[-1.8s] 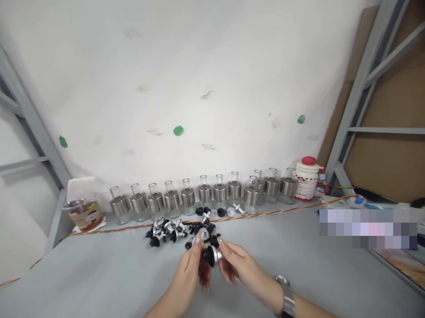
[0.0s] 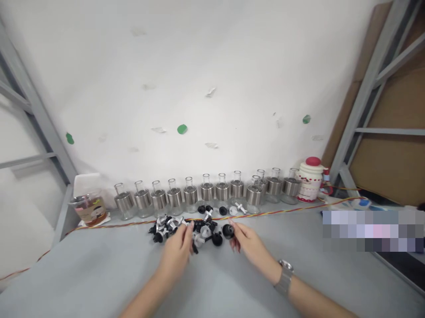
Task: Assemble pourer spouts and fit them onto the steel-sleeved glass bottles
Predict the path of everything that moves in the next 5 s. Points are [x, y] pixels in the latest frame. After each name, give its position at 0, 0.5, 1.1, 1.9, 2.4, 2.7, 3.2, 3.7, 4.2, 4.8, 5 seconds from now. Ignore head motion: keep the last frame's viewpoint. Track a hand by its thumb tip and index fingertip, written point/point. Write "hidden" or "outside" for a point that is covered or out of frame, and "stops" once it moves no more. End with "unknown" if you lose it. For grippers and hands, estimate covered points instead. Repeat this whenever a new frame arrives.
silver pourer spout with black stopper: [228, 231] [230, 224] [221, 236] [225, 234] [225, 234] [225, 234] [225, 238] [225, 261] [212, 242] [206, 240] [205, 238]
small black plastic lever: hidden hidden hidden [211, 255] [214, 261] [229, 219] [232, 221] [220, 235] hidden hidden hidden
left hand: [195, 227]/[195, 242] [187, 241]/[189, 239] [190, 244]/[191, 245] [216, 245]/[206, 242] [216, 244]/[212, 251] [210, 238]/[212, 249] [215, 244]/[216, 254] [224, 260]/[223, 246] [214, 249]/[213, 232] [214, 248]/[209, 233] [210, 243]/[207, 235]
right hand: [229, 223]/[230, 240] [237, 217]/[231, 227] [228, 227]/[227, 241] [218, 258]/[209, 250] [216, 265]/[223, 269] [229, 226]/[231, 229] [230, 225]/[230, 231] [224, 236]/[225, 244] [219, 248]/[225, 256] [222, 241]/[226, 248] [221, 244]/[226, 248]

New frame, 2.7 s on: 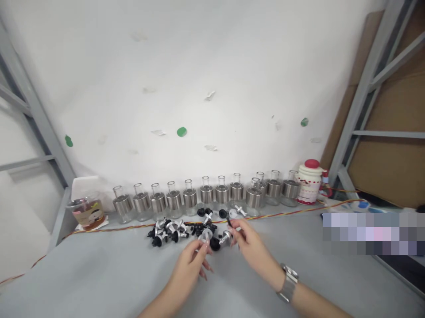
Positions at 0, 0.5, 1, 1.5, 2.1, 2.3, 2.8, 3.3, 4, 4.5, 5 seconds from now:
silver pourer spout with black stopper: [224, 238] [225, 241] [225, 266] [212, 246] [206, 244] [205, 242] [201, 245] [205, 252] [207, 253] [209, 256] [211, 255]
small black plastic lever: [229, 223] [232, 225] [220, 239] hidden hidden hidden hidden [215, 252] [212, 251] [215, 252] [217, 251]
left hand: [210, 242]/[211, 254] [215, 248]/[215, 258] [224, 265]/[223, 250] [214, 253]/[213, 235] [214, 252]/[209, 237] [210, 246]/[207, 238] [211, 244]/[209, 243] [211, 264]/[212, 251] [218, 256]/[215, 237] [222, 260]/[219, 243] [212, 251]/[218, 242]
right hand: [229, 229]/[231, 233] [230, 228]/[230, 234] [224, 239]/[225, 248] [219, 252]/[225, 260] [222, 245]/[226, 252] [221, 248]/[226, 252] [221, 251]/[224, 256] [218, 261]/[221, 260] [215, 267]/[218, 270] [217, 264]/[220, 264] [219, 260]/[221, 263]

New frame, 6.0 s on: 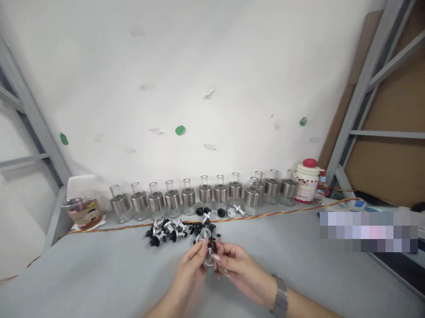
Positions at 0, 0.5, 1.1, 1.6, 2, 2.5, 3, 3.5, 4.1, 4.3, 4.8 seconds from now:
silver pourer spout with black stopper: [209, 257] [210, 260] [211, 264] [211, 264] [211, 264] [211, 265] [212, 265] [210, 265] [211, 266] [211, 264] [212, 256]
left hand: [208, 244]/[217, 243] [210, 246]/[218, 240] [206, 246]/[223, 244] [209, 247]/[223, 250] [211, 246]/[223, 254] [209, 247]/[221, 251] [212, 246]/[223, 255] [209, 243]/[221, 255] [210, 244]/[221, 258] [210, 246]/[222, 253] [221, 263]/[221, 239]
right hand: [217, 258]/[220, 262] [217, 260]/[223, 265] [214, 268]/[223, 271] [214, 269]/[217, 269] [216, 266]/[221, 268] [216, 266]/[215, 265] [214, 263]/[218, 265] [213, 260]/[219, 267] [214, 264]/[224, 268] [216, 260]/[219, 262] [223, 254]/[223, 262]

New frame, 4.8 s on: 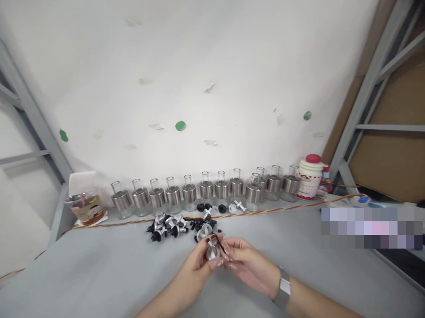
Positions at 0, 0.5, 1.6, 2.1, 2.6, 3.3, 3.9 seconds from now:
silver pourer spout with black stopper: [212, 252] [212, 260] [216, 265] [215, 266] stops
small black plastic lever: [220, 246] [217, 256] [218, 258] [218, 260] [216, 259] [213, 259] hidden
left hand: [221, 258]/[222, 235] [223, 269]/[219, 232] [212, 248]/[222, 244] [215, 249]/[222, 248] [213, 248]/[222, 246] [210, 245]/[215, 240] [212, 242]/[218, 232]
right hand: [224, 250]/[224, 257] [223, 260]/[226, 264] [222, 260]/[211, 251] [221, 258]/[215, 258] [218, 257]/[209, 256] [216, 259]/[221, 263] [213, 257]/[215, 250]

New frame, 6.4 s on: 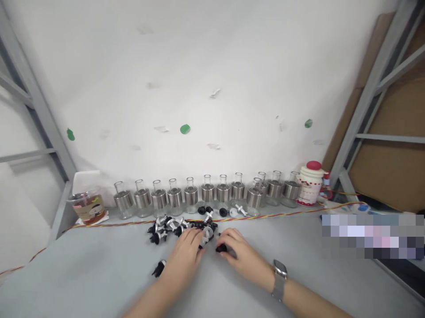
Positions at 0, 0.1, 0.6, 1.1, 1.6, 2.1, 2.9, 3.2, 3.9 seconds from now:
silver spout cap: [203, 241] [203, 240] [208, 240] [212, 248] [215, 253] [209, 246] [216, 267] [217, 267] [217, 270]
black spout stopper: [222, 248] [225, 250] [222, 240] [219, 248] [220, 251] [214, 241] [215, 255] [216, 254] [215, 258]
left hand: [203, 247]/[209, 232] [201, 247]/[208, 232] [210, 250]/[207, 236] [215, 260]/[211, 235] [218, 265]/[216, 239] [215, 248]/[212, 239] [222, 264]/[210, 265] [220, 266]/[213, 265] [220, 270]/[213, 268]
right hand: [223, 253]/[216, 249] [224, 253]/[219, 249] [224, 236]/[222, 233] [221, 244]/[221, 240] [222, 250]/[220, 246] [230, 240]/[225, 227] [221, 269]/[225, 268] [220, 267]/[225, 267] [221, 273]/[222, 272]

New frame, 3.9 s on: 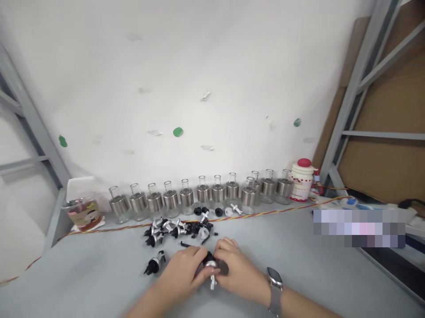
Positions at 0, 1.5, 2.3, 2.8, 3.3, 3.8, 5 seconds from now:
silver spout cap: [211, 269] [215, 274] [214, 259] [215, 265] [214, 270] [212, 267] [212, 262]
black spout stopper: [209, 258] [212, 259] [213, 248] [213, 253] [212, 254] hidden [211, 252]
left hand: [214, 268]/[207, 268] [214, 274]/[207, 279] [210, 263]/[211, 251] [214, 266]/[207, 270] [211, 264]/[205, 273] [206, 260]/[210, 263] [210, 258]/[215, 255]
right hand: [215, 271]/[216, 271] [216, 277]/[223, 276] [218, 260]/[222, 265] [217, 265]/[219, 264] [218, 266]/[224, 274] [211, 278]/[218, 263] [214, 269]/[216, 257]

